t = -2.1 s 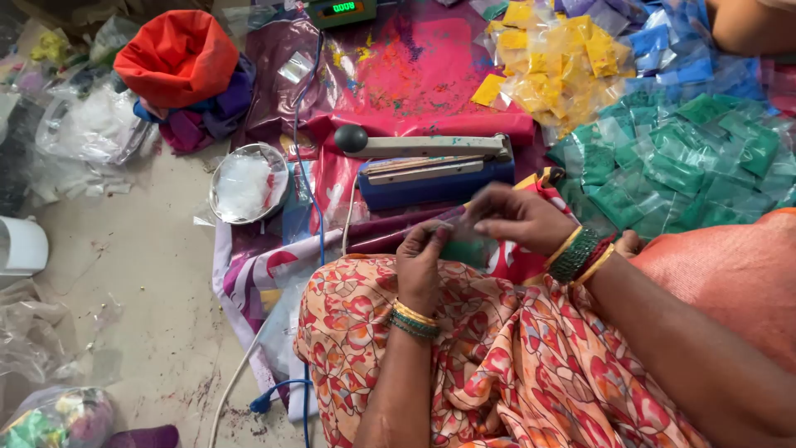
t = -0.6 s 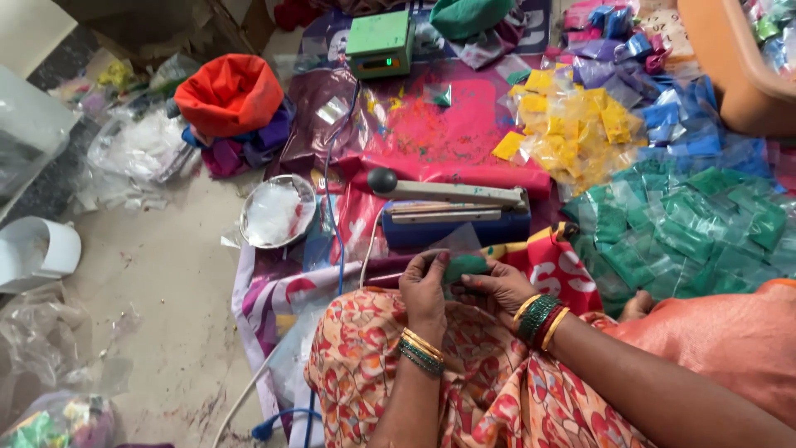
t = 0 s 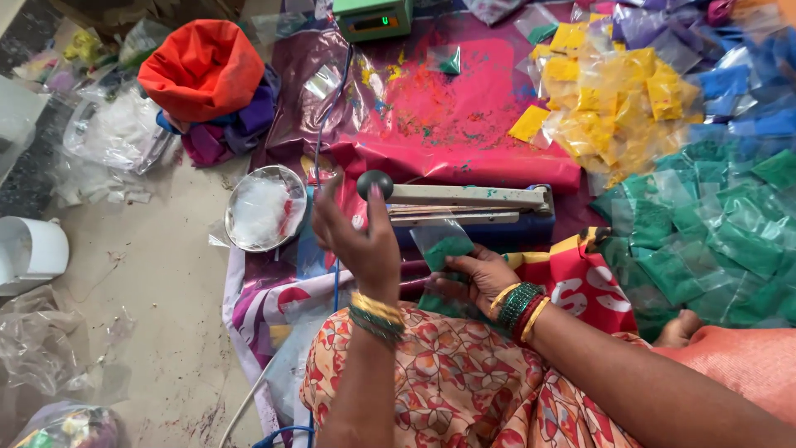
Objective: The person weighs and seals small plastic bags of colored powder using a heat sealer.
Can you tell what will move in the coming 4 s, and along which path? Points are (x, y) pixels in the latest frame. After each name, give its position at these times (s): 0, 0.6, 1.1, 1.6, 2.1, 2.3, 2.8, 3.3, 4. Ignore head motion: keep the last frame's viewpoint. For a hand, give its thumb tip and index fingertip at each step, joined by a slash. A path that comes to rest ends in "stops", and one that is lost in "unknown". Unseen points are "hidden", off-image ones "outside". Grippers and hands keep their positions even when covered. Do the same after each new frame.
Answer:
small green powder packet: (442, 245) (458, 227) (460, 227) (469, 227) (463, 235) (464, 237) (466, 242) (464, 253) (480, 280)
blue heat sealer with grey lever: (465, 214) (446, 215) (453, 214) (466, 214) (460, 219) stops
left hand: (376, 189)/(339, 174) (408, 156)/(363, 135) (407, 162)/(369, 145) (412, 162)/(373, 148) (404, 236)/(390, 232) (436, 238)/(436, 236) (448, 242)/(443, 240) (454, 245)/(453, 235) (458, 279)/(457, 280)
right hand: (451, 257)/(447, 249) (459, 240)/(455, 232) (450, 252)/(447, 248) (461, 264)/(462, 246) (472, 239)/(470, 241) (481, 237)/(470, 239) (477, 239)/(473, 232) (474, 243)/(469, 236) (500, 284)/(509, 276)

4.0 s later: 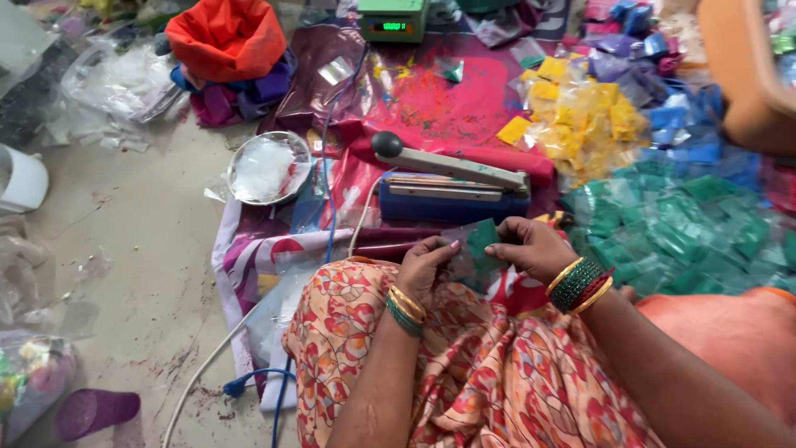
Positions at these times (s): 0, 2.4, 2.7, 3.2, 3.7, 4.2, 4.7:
left hand: (454, 244)/(453, 245) (528, 331)/(507, 312) (536, 332)/(499, 313) (526, 321)/(503, 315) (495, 322)/(493, 319) (440, 263)/(436, 259) (491, 277)/(479, 266)
right hand: (490, 250)/(498, 246) outside (704, 296)/(716, 293) (737, 299)/(756, 290) (747, 299)/(771, 294) (713, 282)/(733, 277) (583, 249)/(596, 240)

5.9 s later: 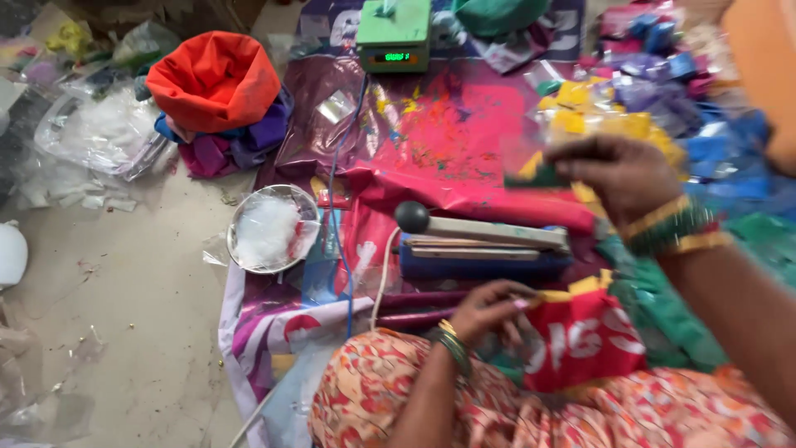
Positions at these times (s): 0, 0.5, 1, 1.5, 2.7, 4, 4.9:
small green powder packet: (532, 165) (515, 290) (507, 292) (509, 301) (465, 252) (476, 244) (487, 246)
blue heat sealer with grey lever: (483, 249) (483, 249) (483, 249) (483, 249) (483, 249) (471, 231) (486, 229)
left hand: (520, 306)/(533, 296) (508, 308)/(512, 293) (498, 297)/(499, 291) (502, 301)/(501, 297) (414, 244)/(390, 230) (433, 179)/(396, 169) (378, 209)/(359, 196)
right hand: (568, 168)/(558, 152) (547, 289)/(545, 266) (540, 289)/(536, 283) (535, 297)/(531, 292) (482, 260)/(477, 258) (480, 268)/(477, 263) (490, 267)/(493, 264)

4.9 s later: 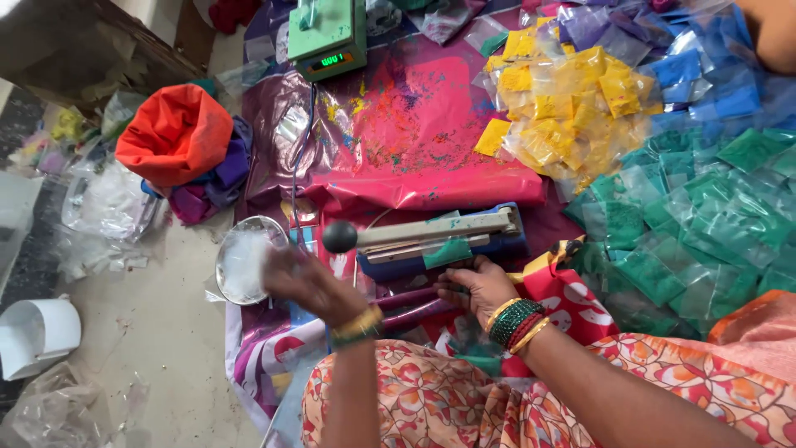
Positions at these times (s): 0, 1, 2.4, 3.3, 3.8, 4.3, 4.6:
small green powder packet: (446, 249) (444, 259) (471, 315) (518, 222) hidden hidden hidden
left hand: (299, 260)/(280, 252) (431, 270)/(428, 266) (455, 308)/(455, 306) (414, 305)/(402, 295) (416, 334)/(392, 317) (423, 302)/(423, 291) (433, 308)/(436, 284)
right hand: (452, 270)/(457, 264) (456, 257)/(450, 253) (488, 312)/(483, 307) (559, 242)/(543, 235) (606, 195)/(605, 192) (561, 224)/(560, 222) (495, 292)/(491, 281)

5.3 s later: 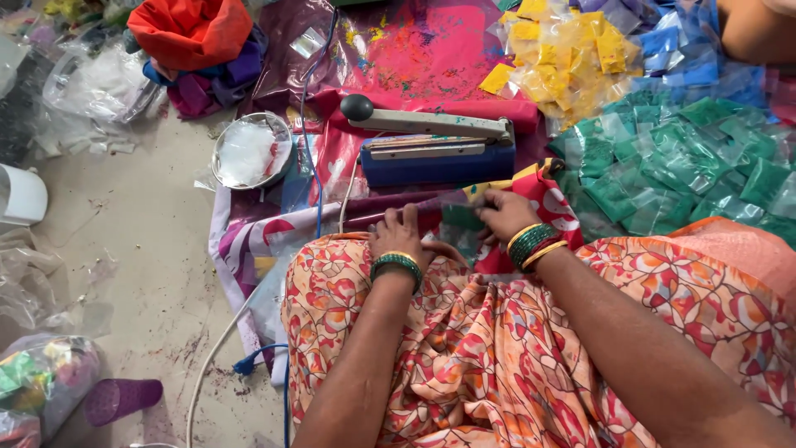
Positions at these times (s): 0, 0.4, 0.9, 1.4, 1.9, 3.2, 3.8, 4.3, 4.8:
small green powder packet: (458, 217) (461, 210) (452, 229) (468, 219) (495, 207) (451, 226) (460, 225) hidden hidden
left hand: (433, 255)/(410, 208) (442, 260)/(430, 216) (439, 220)/(441, 217) (443, 302)/(458, 284) (445, 341)/(442, 335) (440, 237)/(438, 225) (458, 236)/(455, 225) (452, 251)/(447, 223) (503, 247)/(499, 239)
right hand: (477, 212)/(473, 207) (483, 210)/(479, 208) (472, 225)/(467, 228) (484, 215)/(476, 209) (477, 219)/(462, 200) (465, 216)/(458, 194) (469, 212)/(465, 212) (482, 217)/(477, 208) (481, 78)/(483, 67)

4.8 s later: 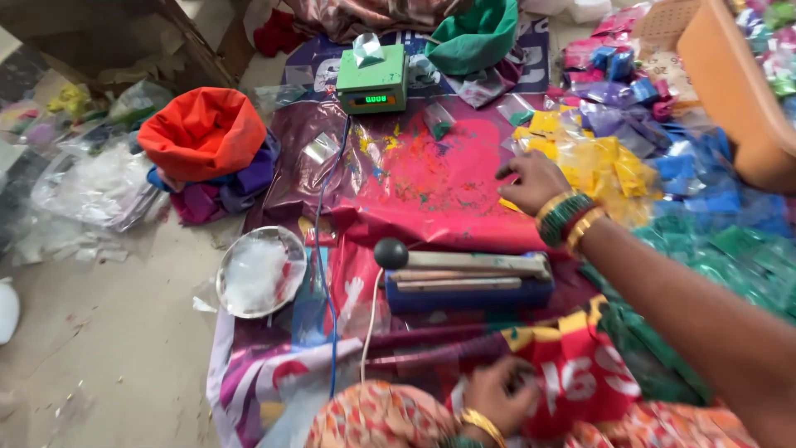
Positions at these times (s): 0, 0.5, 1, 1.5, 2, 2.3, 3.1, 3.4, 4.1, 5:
small green powder packet: (438, 122) (441, 123) (445, 136) (458, 349) (494, 371) (494, 351) (509, 353) (493, 369) (495, 371) (468, 334)
right hand: (501, 189)/(501, 177) (457, 148)/(450, 140) (485, 180)/(459, 146) (512, 396)/(481, 352) (514, 374)/(515, 338) (516, 353)/(510, 346) (537, 358)/(528, 350) (528, 374)/(513, 368) (514, 373)/(519, 364) (471, 347)/(471, 335)

